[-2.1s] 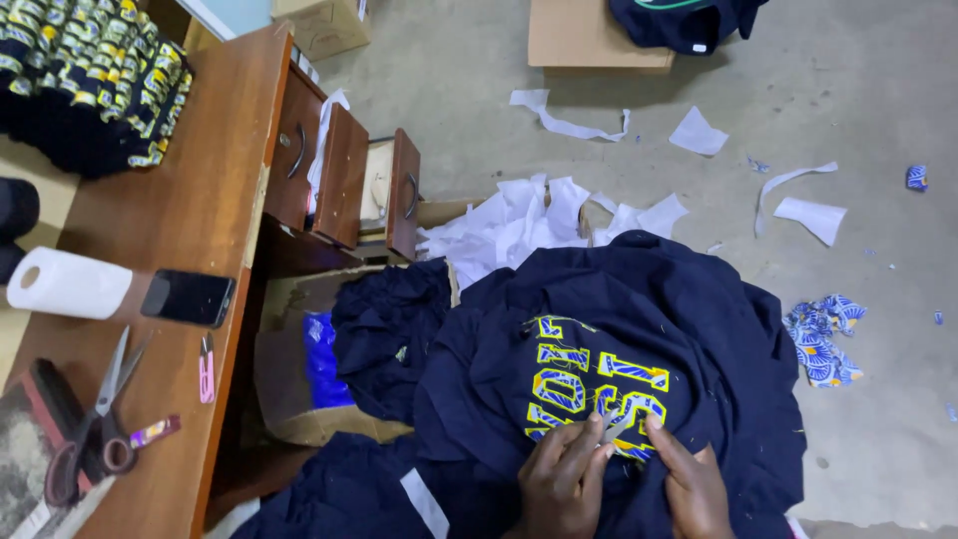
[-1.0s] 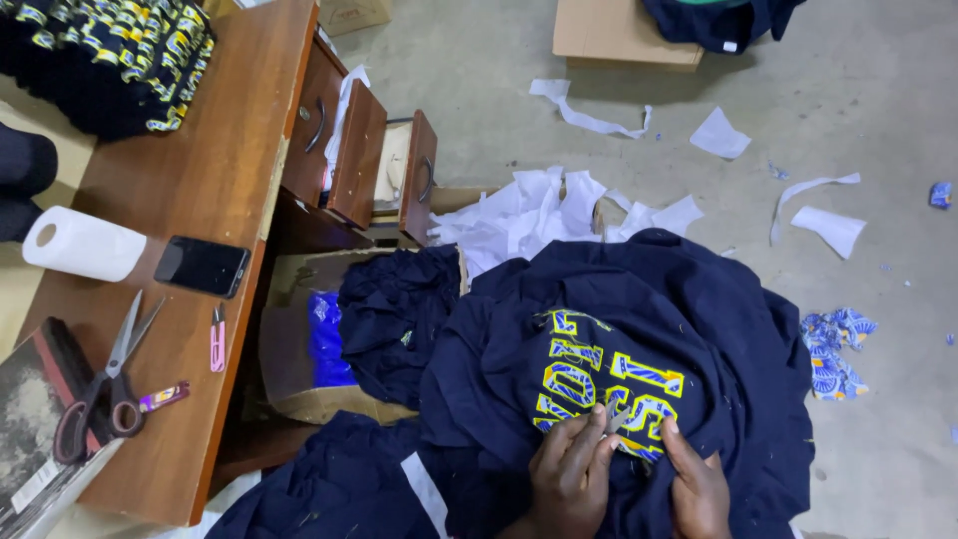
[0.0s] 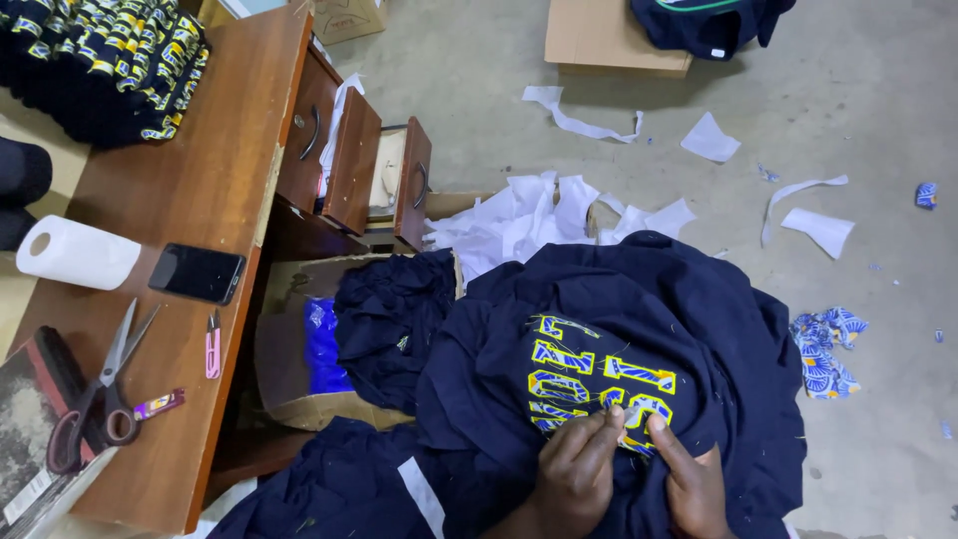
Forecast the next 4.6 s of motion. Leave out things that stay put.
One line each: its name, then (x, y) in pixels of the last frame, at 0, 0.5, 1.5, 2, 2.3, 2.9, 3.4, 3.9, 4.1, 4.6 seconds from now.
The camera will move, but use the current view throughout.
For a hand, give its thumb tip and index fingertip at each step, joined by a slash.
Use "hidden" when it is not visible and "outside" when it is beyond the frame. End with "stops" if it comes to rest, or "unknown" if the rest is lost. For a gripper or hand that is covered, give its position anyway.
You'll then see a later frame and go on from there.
small metal thread snips: (617, 418) (576, 405) (605, 424) (601, 421) stops
left hand: (617, 435)/(618, 408) (580, 419)/(578, 389) (601, 440)/(599, 413) (603, 436)/(595, 407) (602, 438)/(593, 409) (603, 431)/(603, 408) (599, 428)/(600, 406) (597, 426)/(599, 403) (605, 429)/(597, 398) (603, 432)/(597, 401)
right hand: (656, 426)/(639, 410) (681, 419)/(647, 408) (682, 423)/(645, 410) (681, 423)/(647, 406) (681, 441)/(668, 418) (676, 455)/(671, 433) (676, 458)/(672, 431) stops

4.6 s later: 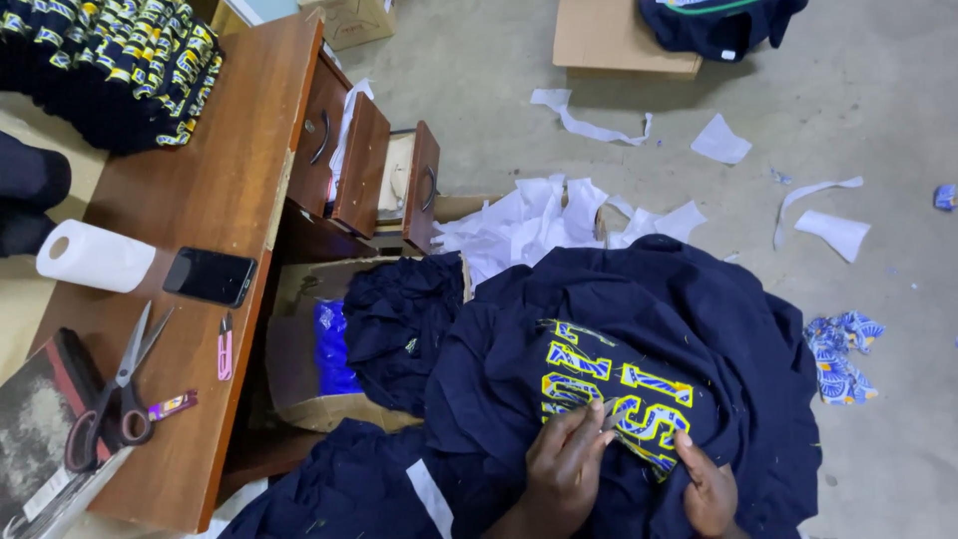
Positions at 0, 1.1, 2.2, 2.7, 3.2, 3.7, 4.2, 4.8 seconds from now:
navy ISK LIONS shirt: (621, 383) (626, 384) (624, 382) (617, 382) (618, 368) (622, 364) stops
small metal thread snips: (608, 415) (611, 412) (607, 416) (609, 499) (645, 501) (577, 317) (598, 412) (617, 410)
left hand: (609, 433)/(602, 402) (610, 427)/(609, 399) (604, 429)/(602, 406) (634, 519)/(619, 491) (634, 457)/(648, 437) (572, 357)/(590, 338) (612, 416)/(610, 368) (618, 404)/(629, 385)
right hand: (686, 466)/(677, 439) (689, 464)/(684, 441) (690, 436)/(656, 419) (675, 462)/(665, 438) (675, 446)/(669, 423) (682, 451)/(672, 414) (665, 425)/(655, 404) (666, 419)/(651, 408)

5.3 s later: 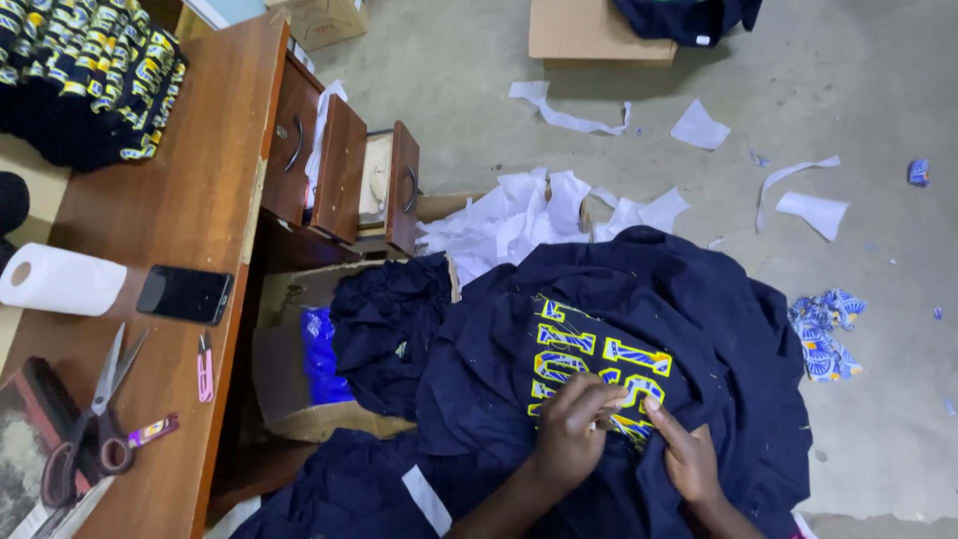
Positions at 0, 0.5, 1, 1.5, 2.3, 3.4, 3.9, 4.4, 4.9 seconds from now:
small metal thread snips: (606, 419) (615, 432) (617, 424) (630, 410) (629, 406) (638, 408) stops
left hand: (610, 410)/(618, 392) (606, 424)/(623, 402) (617, 419)/(626, 399) (642, 401)/(642, 385) (618, 429)/(620, 382) (629, 434)/(641, 400) (629, 430)/(640, 399) (629, 432)/(642, 401) (631, 427)/(644, 392)
right hand: (652, 415)/(638, 406) (660, 396)/(642, 387) (666, 398)/(641, 395) (669, 400)/(657, 441) (671, 398)/(665, 445) (672, 408)/(666, 404) (671, 410)/(659, 399) (675, 399)/(675, 440) (673, 403)/(664, 430)

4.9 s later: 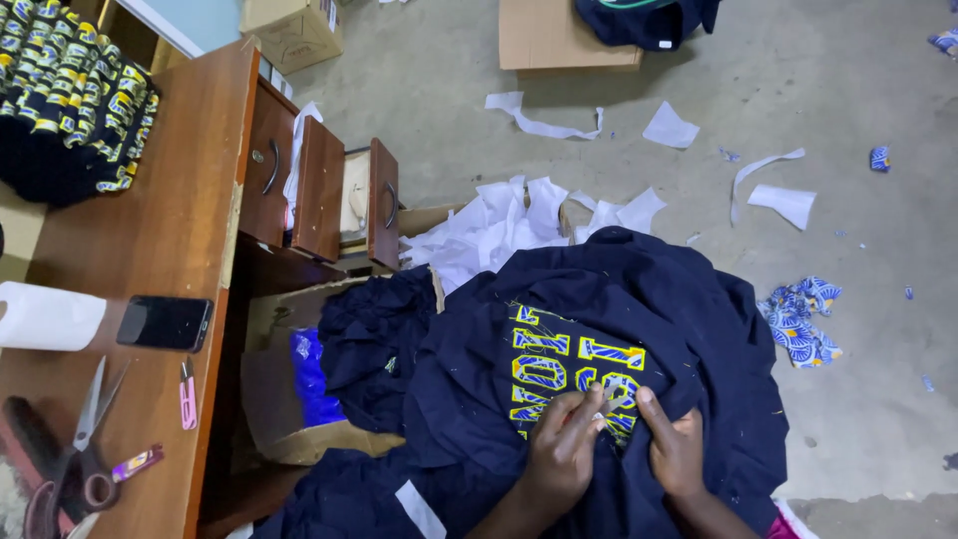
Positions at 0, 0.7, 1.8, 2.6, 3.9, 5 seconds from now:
navy ISK LIONS shirt: (579, 356) (580, 360) (585, 358) (606, 333) stops
small metal thread snips: (606, 401) (606, 389) (608, 374) (561, 395) (570, 405) (570, 411)
left hand: (599, 422)/(607, 386) (593, 412)/(605, 376) (583, 387)/(599, 358) (558, 408)/(556, 365) (572, 427)/(570, 393) (568, 428)/(560, 397)
right hand: (643, 397)/(636, 423) (646, 395)/(629, 398) (655, 392)/(652, 360) (660, 386)/(638, 391) (666, 390)/(644, 392) (664, 382)/(629, 382)

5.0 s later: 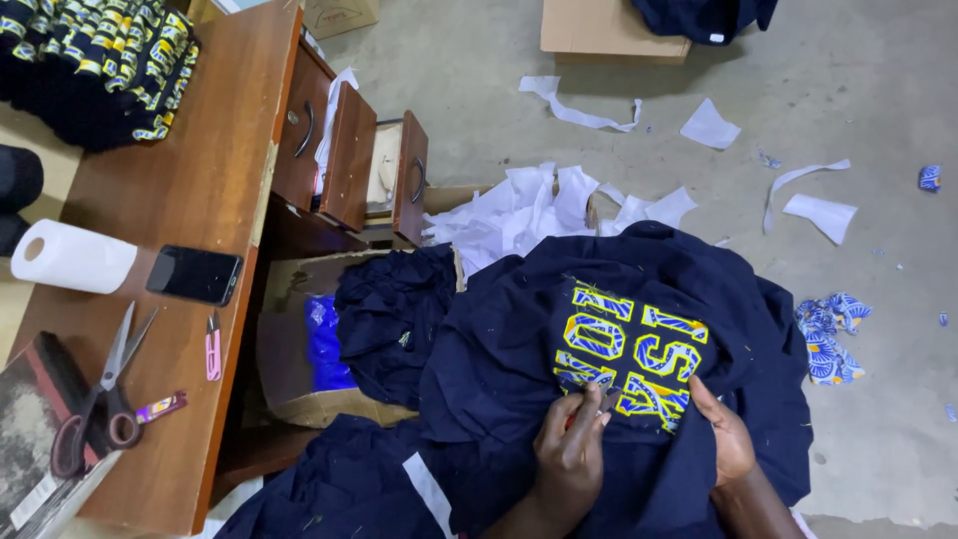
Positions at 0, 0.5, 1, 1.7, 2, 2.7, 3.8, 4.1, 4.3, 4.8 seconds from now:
small metal thread snips: (606, 401) (608, 400) (608, 400) (612, 412) (610, 409) (604, 407) (615, 398) (620, 397) (623, 390) (632, 394)
left hand: (602, 418)/(598, 386) (603, 419)/(599, 387) (603, 419)/(601, 386) (600, 429)/(605, 398) (598, 427)/(604, 396) (599, 423)/(609, 397) (605, 411)/(617, 382) (606, 408)/(622, 386) (602, 399)/(622, 384) (605, 403)/(630, 381)
right hand: (696, 382)/(658, 379) (703, 385)/(661, 380) (704, 384)/(668, 378) (700, 372)/(656, 366) (707, 372)/(666, 365) (701, 385)/(671, 381) (700, 384)/(668, 380) (699, 384)/(665, 378) (702, 386)/(678, 378) (705, 391)/(679, 385)

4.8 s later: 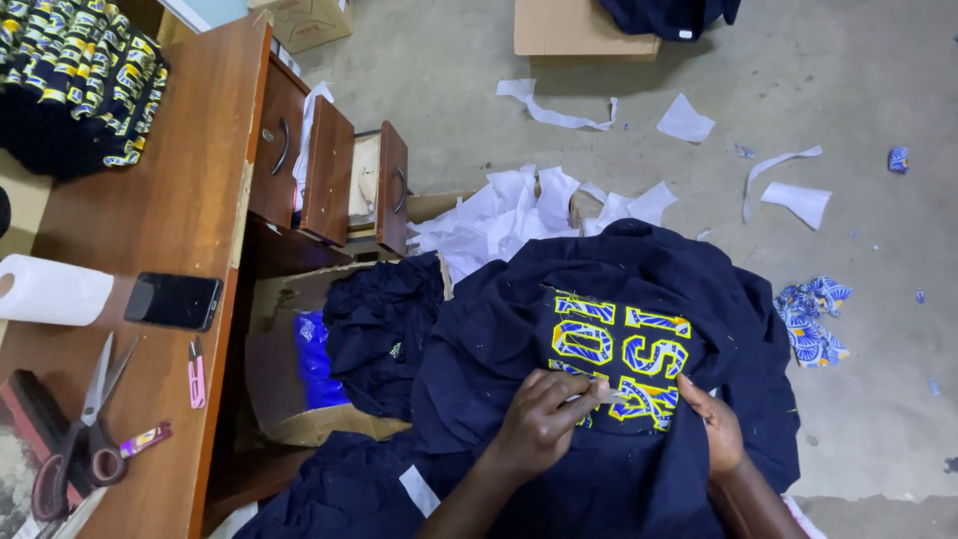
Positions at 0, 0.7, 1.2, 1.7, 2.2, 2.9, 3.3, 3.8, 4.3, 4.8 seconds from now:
navy ISK LIONS shirt: (621, 328) (612, 323) (610, 327) (607, 326) (598, 333) (581, 318) (603, 387) (603, 373) (588, 378) (584, 373)
small metal thread snips: (608, 395) (601, 403) (609, 416) (614, 399) hidden hidden hidden hidden hidden hidden
left hand: (583, 406)/(605, 382) (594, 423)/(603, 388) (601, 434)/(607, 398) (600, 427)/(615, 393) (614, 504)/(637, 525) (641, 465)/(657, 436) (644, 512)/(665, 515) (647, 530)/(688, 510) outside (584, 498)/(610, 505)
right hand: (684, 386)/(659, 381) (668, 406)/(668, 380) (668, 410)/(667, 384) (663, 413)/(663, 386) (639, 447)/(624, 410) (773, 376)/(727, 369) (706, 450)/(690, 415) (762, 296)/(705, 287) (757, 422)/(715, 422) (703, 450)/(691, 427)

